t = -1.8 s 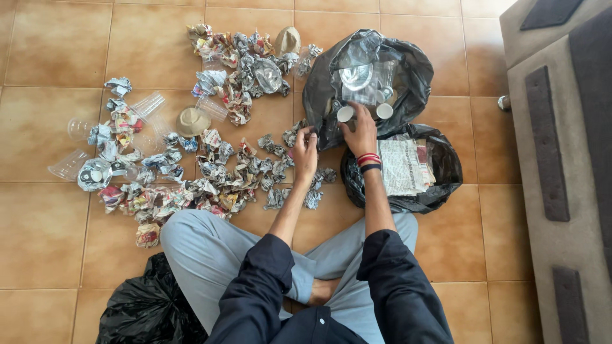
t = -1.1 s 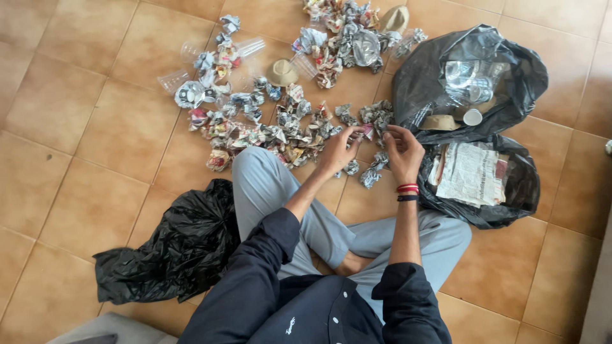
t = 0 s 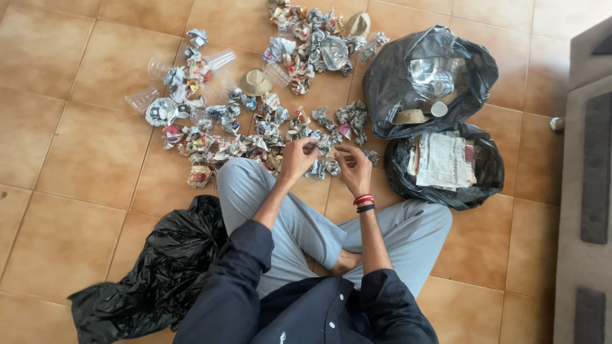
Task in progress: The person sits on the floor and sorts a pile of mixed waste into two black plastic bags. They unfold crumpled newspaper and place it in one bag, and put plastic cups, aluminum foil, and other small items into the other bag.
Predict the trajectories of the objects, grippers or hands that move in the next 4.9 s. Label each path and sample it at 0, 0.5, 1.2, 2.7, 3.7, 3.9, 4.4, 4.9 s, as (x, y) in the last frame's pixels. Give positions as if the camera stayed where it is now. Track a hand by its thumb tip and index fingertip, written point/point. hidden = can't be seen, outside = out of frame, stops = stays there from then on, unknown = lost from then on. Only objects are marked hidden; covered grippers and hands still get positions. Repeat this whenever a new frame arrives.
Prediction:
piece of newspaper: (325, 147) (345, 162) (350, 161) (347, 169) (348, 176) (344, 179) (350, 185) (346, 186)
left hand: (317, 149)/(318, 143) (335, 161)/(337, 154) (342, 161)/(340, 146) (339, 154)/(333, 155) (345, 157)/(340, 153) (336, 152)/(331, 150) (340, 162)/(339, 156) (341, 160)/(336, 157)
right hand: (336, 153)/(338, 147) (360, 161)/(363, 161) (357, 172)/(362, 155) (350, 173)/(354, 159) (354, 177)/(362, 157) (366, 165)/(366, 161) (382, 162)/(376, 162) (373, 165)/(365, 163)

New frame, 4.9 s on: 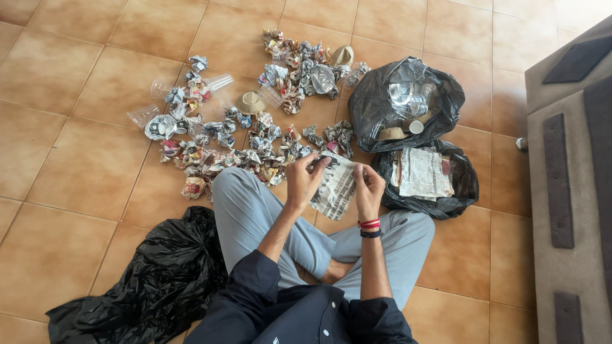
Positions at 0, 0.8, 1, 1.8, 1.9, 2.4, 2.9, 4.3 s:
left hand: (330, 160)/(325, 159) (341, 175)/(336, 169) (336, 170)/(331, 164) (324, 161)/(322, 161) (322, 162)/(324, 170) (314, 156)/(316, 154) (332, 169)/(326, 164) (315, 163)/(314, 164)
right hand: (358, 166)/(351, 166) (363, 160)/(364, 161) (371, 158)/(372, 160) (379, 162)/(373, 168) (380, 163)/(376, 168) (374, 162)/(380, 157) (365, 157)/(363, 160) (379, 157)/(381, 159)

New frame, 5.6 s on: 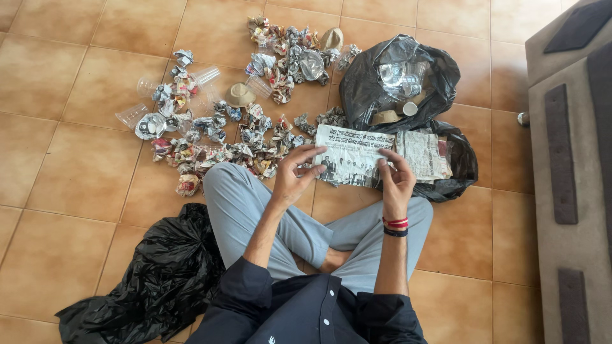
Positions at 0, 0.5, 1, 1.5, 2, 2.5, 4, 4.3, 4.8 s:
piece of newspaper: (352, 156) (371, 157) (423, 157) (423, 151) (416, 156) (417, 152) stops
clear plastic cup: (258, 87) (258, 87) (258, 87) (258, 87) (258, 87) (258, 87) (282, 87) (326, 113) (344, 126)
left hand: (324, 168)/(324, 149) (344, 165)/(347, 144) (407, 157)/(409, 142) (419, 163)/(423, 139) (412, 169)/(413, 146) (396, 159)/(397, 152) (276, 92)/(272, 89) (312, 124)/(312, 115) (329, 131)/(330, 126)
right hand: (380, 162)/(383, 151) (402, 162)/(404, 153) (456, 155)/(458, 148) (424, 160)/(435, 143) (416, 168)/(424, 150) (408, 157)/(415, 143) (326, 120)/(327, 111) (332, 122)/(344, 101) (349, 143)/(365, 115)

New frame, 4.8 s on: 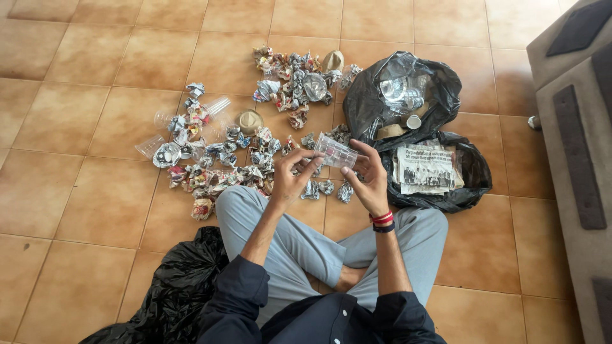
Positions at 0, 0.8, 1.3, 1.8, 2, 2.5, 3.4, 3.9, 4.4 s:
clear plastic cup: (337, 153) (337, 155) (343, 162) (346, 161) (345, 160) (344, 161) (349, 161) (374, 156) (389, 107)
left hand: (321, 160)/(322, 155) (321, 165)/(324, 157) (325, 169)/(333, 164) (345, 171)/(327, 142) (344, 167)/(331, 141) (337, 159)/(335, 160) (339, 163)/(336, 162) (367, 153)/(365, 145) (356, 110)/(363, 95)
right hand: (342, 169)/(355, 142) (342, 175)/(356, 148) (346, 169)/(367, 145) (363, 161)/(365, 146) (362, 163)/(364, 146) (353, 168)/(366, 152) (355, 178)/(363, 153) (367, 167)/(382, 146) (388, 118)/(409, 108)

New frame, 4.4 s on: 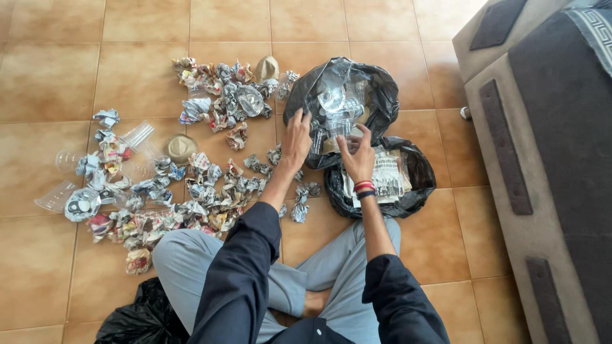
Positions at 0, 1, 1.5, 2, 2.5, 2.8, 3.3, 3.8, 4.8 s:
black plastic bag of cups and foil: (341, 108) (361, 96) (360, 93) (347, 112) (343, 111) (346, 105) (345, 100) stops
foil bowl with brown underside: (181, 148) (181, 148) (181, 148) (181, 148) (181, 148) (181, 148) (181, 148) (181, 148) (224, 129)
left hand: (304, 126)/(309, 110) (296, 88)/(299, 54) (299, 99)/(298, 69) (296, 124)/(298, 104) (315, 110)/(316, 90) (315, 113)/(316, 100) (280, 167)/(278, 160) (204, 125)/(203, 119) (218, 133)/(210, 117)
right hand: (338, 138)/(357, 125) (422, 78)/(421, 77) (421, 82)/(422, 76) (391, 113)/(412, 97) (360, 117)/(372, 97) (356, 122)/(364, 106) (307, 157)/(309, 150) (256, 168)/(255, 164) (260, 159)/(258, 155)

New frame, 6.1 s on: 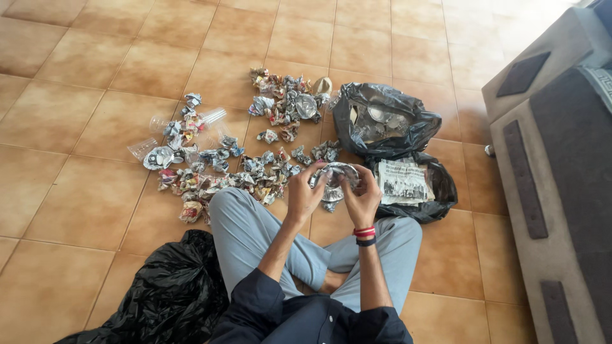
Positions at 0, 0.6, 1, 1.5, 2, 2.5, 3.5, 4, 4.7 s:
foil bowl with brown underside: (334, 181) (327, 192) (328, 189) (333, 190) (336, 188) (338, 195) (341, 185) (368, 143) (373, 127)
left hand: (330, 172)/(327, 163) (328, 181)/(330, 172) (324, 180)/(322, 174) (327, 189)/(320, 187) (328, 186)/(321, 181) (331, 183)/(320, 183) (336, 190)/(330, 171) (346, 176)/(340, 166) (336, 179)/(335, 173)
right hand: (342, 174)/(351, 168) (337, 183)/(343, 177) (338, 181)/(343, 176) (344, 181)/(351, 184) (345, 181)/(350, 182) (346, 185)/(349, 183) (351, 188)/(359, 178) (380, 150)/(384, 146) (380, 141)/(390, 133)

